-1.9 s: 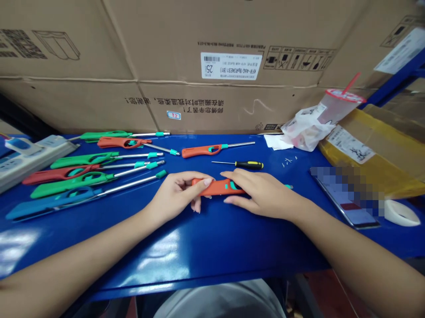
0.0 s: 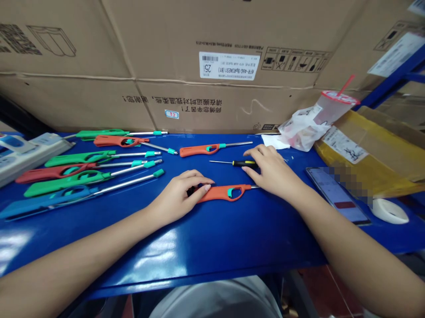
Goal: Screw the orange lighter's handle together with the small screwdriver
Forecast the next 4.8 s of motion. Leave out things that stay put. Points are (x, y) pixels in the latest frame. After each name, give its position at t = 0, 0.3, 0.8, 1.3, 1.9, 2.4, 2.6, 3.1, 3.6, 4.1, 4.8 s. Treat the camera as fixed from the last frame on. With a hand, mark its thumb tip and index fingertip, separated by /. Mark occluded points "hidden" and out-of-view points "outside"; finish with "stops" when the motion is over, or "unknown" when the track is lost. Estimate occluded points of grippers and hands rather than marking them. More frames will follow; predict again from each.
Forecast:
small black and yellow screwdriver: (239, 163) (246, 150) (299, 134) (297, 137) (277, 140) (239, 157) (236, 161) (249, 157) (250, 160) (253, 157) (244, 161)
tiny silver screw: hidden hidden hidden hidden (237, 164) (204, 188) (207, 191) (227, 209) (219, 198) (211, 186) (210, 186)
left hand: (211, 187)/(215, 184) (209, 202)/(215, 191) (212, 202)/(215, 192) (209, 198)/(212, 188) (215, 205)/(217, 193) (209, 194)/(210, 179) (208, 193)/(212, 187) (217, 213)/(226, 207) (223, 211)/(225, 211) (213, 184)/(209, 184) (214, 188)/(211, 176)
right hand: (245, 167)/(244, 159) (252, 153)/(252, 151) (294, 119)/(301, 127) (290, 124)/(297, 129) (302, 107)/(298, 125) (251, 122)/(251, 142) (249, 131)/(248, 147) (269, 122)/(262, 144) (270, 125)/(262, 145) (269, 132)/(266, 145) (250, 144)/(259, 146)

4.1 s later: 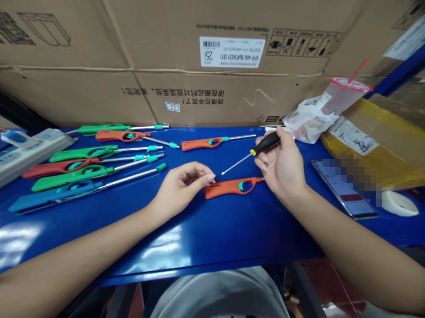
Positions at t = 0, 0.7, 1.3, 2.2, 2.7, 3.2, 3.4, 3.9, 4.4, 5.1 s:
small black and yellow screwdriver: (258, 149) (249, 153) (245, 154) (236, 164) (236, 170) (234, 171) stops
tiny silver screw: (214, 179) (213, 179) (212, 180) (208, 189) (210, 193) stops
left hand: (216, 177)/(213, 177) (217, 181)/(215, 169) (215, 183)/(215, 173) (217, 199)/(217, 187) (221, 203)/(220, 188) stops
right hand: (275, 123)/(272, 136) (255, 135)/(264, 137) (249, 135)/(262, 138) (235, 150)/(246, 146) (232, 161)/(244, 152) (230, 163)/(243, 153) (230, 165)/(244, 154) (231, 166)/(244, 156) (229, 168)/(241, 155) (228, 169)/(240, 155)

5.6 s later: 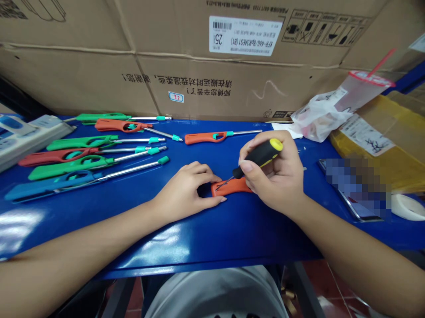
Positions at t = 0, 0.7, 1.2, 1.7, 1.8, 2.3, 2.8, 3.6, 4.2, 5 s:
small black and yellow screwdriver: (242, 169) (230, 157) (224, 161) (228, 163) (224, 158) (226, 162) (227, 162) (227, 161) (228, 162) (222, 161)
right hand: (239, 163)/(253, 149) (219, 170)/(210, 124) (226, 154)/(204, 125) (216, 158)/(208, 131) (225, 149)/(203, 117) (216, 162)/(207, 140) (223, 164)/(205, 136) (223, 164)/(203, 129) (223, 158)/(213, 129) (232, 160)/(204, 130)

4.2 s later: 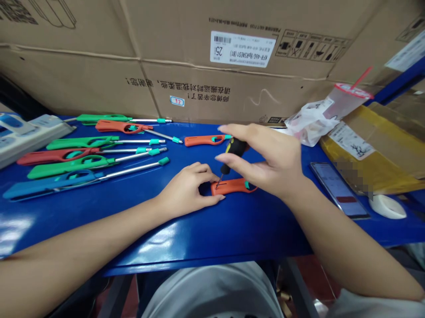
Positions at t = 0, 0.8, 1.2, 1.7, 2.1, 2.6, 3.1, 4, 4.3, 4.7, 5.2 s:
orange utility lighter: (239, 185) (239, 186) (239, 186) (239, 186) (238, 185) (238, 186) (238, 185) (235, 188) (237, 185) (219, 190) (218, 186)
small black and yellow screwdriver: (228, 162) (222, 161) (224, 162) (223, 159) (223, 162) (224, 161) (223, 160) (221, 162) (225, 159) (249, 143) (244, 155)
left hand: (222, 196)/(221, 186) (222, 195)/(224, 182) (221, 194)/(224, 182) (221, 194)/(223, 184) (221, 194)/(221, 183) (219, 194)/(222, 184) (222, 194)/(222, 183) (218, 193)/(218, 187) (219, 193)/(217, 186) (194, 200)/(197, 190) (210, 193)/(210, 185)
right hand: (224, 158)/(215, 132) (232, 160)/(208, 133) (231, 160)/(210, 139) (227, 161)/(208, 134) (228, 163)/(202, 135) (221, 168)/(207, 141) (228, 166)/(208, 131) (215, 174)/(212, 147) (227, 161)/(217, 136) (250, 144)/(255, 129) (252, 160)/(243, 154)

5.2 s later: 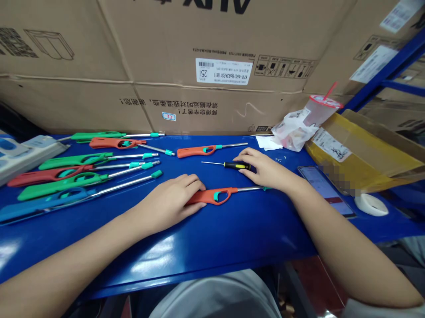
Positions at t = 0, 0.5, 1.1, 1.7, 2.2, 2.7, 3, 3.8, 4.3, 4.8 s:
orange utility lighter: (210, 196) (191, 165) (187, 172) (198, 182) (197, 184) (196, 185) (197, 176) (208, 143) (205, 136) (206, 137)
left hand: (202, 203)/(202, 195) (177, 171)/(180, 167) (188, 171)/(177, 182) (202, 175)/(189, 195) (201, 176)/(187, 203) (201, 176)/(186, 203) (195, 170)/(185, 191) (199, 148)/(199, 142) (199, 147)/(202, 141) (193, 144)/(188, 140)
right hand: (241, 168)/(233, 163) (245, 171)/(242, 169) (241, 175)/(235, 177) (227, 186)/(223, 184) (227, 186)/(225, 186) (225, 185)/(222, 186) (224, 179)/(219, 176) (222, 148)/(222, 146) (238, 168)/(233, 165) (239, 168)/(234, 165)

